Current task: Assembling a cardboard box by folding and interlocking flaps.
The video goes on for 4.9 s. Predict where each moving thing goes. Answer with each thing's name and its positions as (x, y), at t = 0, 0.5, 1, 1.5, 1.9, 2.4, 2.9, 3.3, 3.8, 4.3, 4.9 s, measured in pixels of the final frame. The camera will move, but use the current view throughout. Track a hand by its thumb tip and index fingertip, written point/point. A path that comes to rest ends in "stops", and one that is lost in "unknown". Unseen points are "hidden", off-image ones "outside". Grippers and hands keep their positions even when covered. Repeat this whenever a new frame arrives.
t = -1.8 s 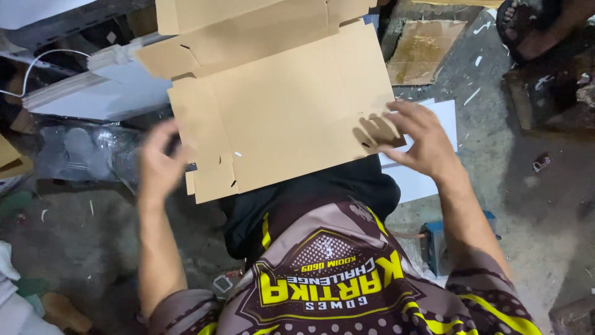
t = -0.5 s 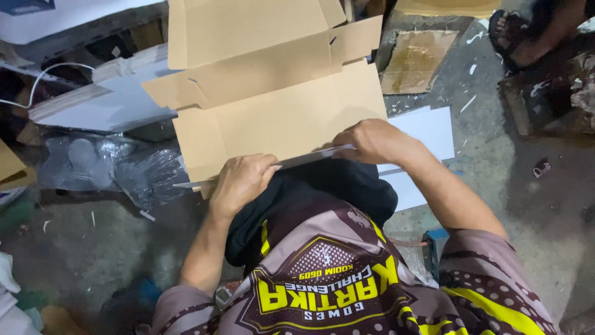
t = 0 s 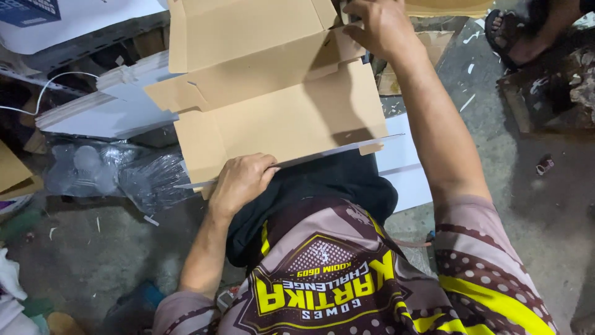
left hand: (275, 170)/(272, 169) (286, 182)/(279, 182) (306, 178)/(299, 160) (171, 62)/(163, 85) (175, 78)/(176, 79) (172, 75)/(172, 75) (165, 78)/(165, 76) (166, 78)/(165, 77) (167, 80)/(167, 76) (165, 82)/(164, 79) (166, 85)/(165, 82)
right hand: (348, 30)/(347, 11) (349, 44)/(348, 43) (352, 51)/(351, 51) (350, 49)/(352, 50) (354, 46)/(356, 48) (360, 57)/(360, 56) (359, 74)/(353, 60) (350, 80)/(342, 78) (345, 92)/(341, 80) (335, 101)/(330, 77) (334, 106)/(332, 78)

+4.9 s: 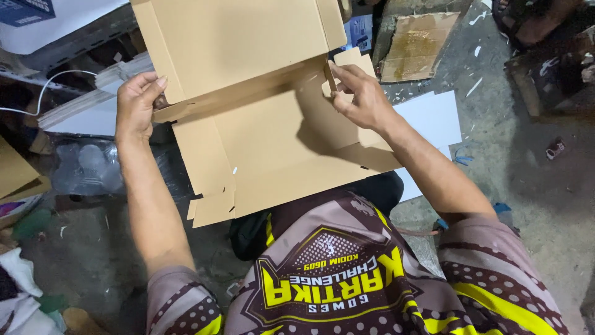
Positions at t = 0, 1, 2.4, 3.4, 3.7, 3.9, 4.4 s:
left hand: (163, 81)/(161, 78) (338, 65)/(329, 83) (340, 65)/(323, 86) (339, 64)/(324, 88) (339, 62)/(324, 87) (341, 62)/(323, 79) (328, 80)/(336, 84)
right hand: (333, 96)/(331, 66) (342, 112)/(341, 83) (368, 130)/(376, 118) (345, 117)/(344, 111) (339, 108)/(349, 113) (343, 104)/(351, 112) (348, 110)/(355, 118)

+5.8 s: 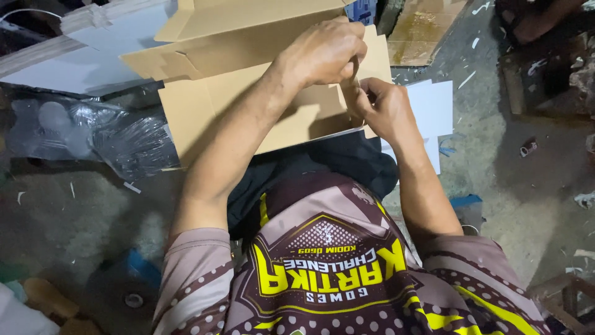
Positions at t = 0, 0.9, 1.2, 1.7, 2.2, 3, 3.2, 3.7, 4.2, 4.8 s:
brown cardboard box: (270, 78) (271, 74) (274, 71) (277, 68) (279, 67) (276, 76) (282, 73) (283, 74) (282, 75) (270, 72)
left hand: (346, 60)/(350, 67) (340, 67)/(371, 58) (342, 71)/(367, 66) (348, 74)/(371, 70) (352, 82)/(366, 79) (327, 148)/(330, 143) stops
right hand: (362, 91)/(368, 105) (360, 91)/(373, 109) (359, 90)/(375, 113) (366, 92)/(376, 113) (365, 94)/(375, 107) (356, 85)/(369, 84) (353, 46)/(362, 50) (364, 61)/(369, 73) (363, 118)/(374, 128) (357, 97)/(369, 100)

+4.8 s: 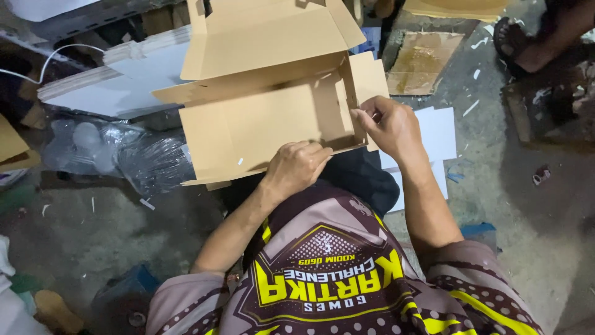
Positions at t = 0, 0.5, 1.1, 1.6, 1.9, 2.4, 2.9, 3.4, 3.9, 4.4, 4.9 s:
brown cardboard box: (277, 93) (269, 97) (257, 100) (254, 98) (249, 100) (245, 101) (246, 100) (249, 104) (254, 103) (259, 106) (262, 103)
small white paper scrap: (240, 161) (240, 161) (240, 161) (240, 161) (246, 150) (259, 128) (275, 101) hidden hidden hidden hidden
left hand: (328, 157)/(331, 154) (321, 160)/(320, 156) (252, 174)/(244, 165) (210, 190)/(209, 181) (207, 191)/(206, 180) (204, 193)/(204, 180) (203, 188)/(201, 178) (205, 188)/(201, 176) (210, 197)/(200, 186) (237, 193)/(224, 176) (219, 173)/(234, 187)
right hand: (355, 115)/(367, 119) (355, 114)/(362, 113) (288, 172)/(281, 160) (252, 170)/(257, 167) (251, 157)/(264, 155) (249, 163)/(259, 158) (268, 107)/(258, 104) (454, 76)/(451, 74) (264, 180)/(258, 170) (256, 180)/(255, 181) (252, 180)/(242, 168)

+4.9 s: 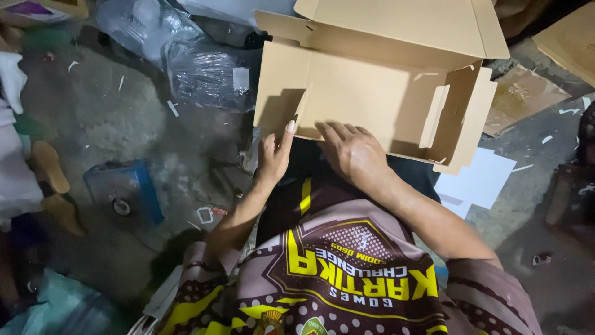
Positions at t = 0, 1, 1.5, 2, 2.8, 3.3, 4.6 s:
brown cardboard box: (374, 71) (383, 69) (385, 71) stops
left hand: (293, 121)/(294, 140) (285, 34)/(280, 4) (296, 32)/(284, 39) (298, 26)/(269, 20) (306, 36)/(279, 40) (309, 26)/(282, 58) (300, 40)/(271, 52)
right hand: (322, 144)/(318, 127) (315, 146)/(291, 122) (316, 145)/(291, 123) (319, 144)/(293, 122) (319, 147)/(293, 124) (317, 146)/(294, 123) (315, 143)/(291, 119)

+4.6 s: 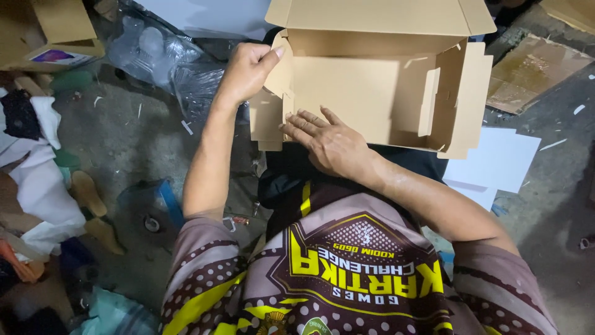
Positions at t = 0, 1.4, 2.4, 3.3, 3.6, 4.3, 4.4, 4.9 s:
left hand: (282, 49)/(254, 65) (286, 58)/(282, 84) (292, 79)/(294, 71) (287, 94)/(283, 92) (297, 110)/(288, 105) (290, 114)/(287, 109) (292, 111)/(285, 97) (288, 68)/(290, 51)
right hand: (309, 146)/(283, 126) (281, 123)/(304, 135) (280, 124)/(303, 134) (284, 124)/(299, 134) (305, 94)/(302, 93) (321, 92)/(311, 83) (389, 67)/(382, 66) (494, 57)/(479, 43)

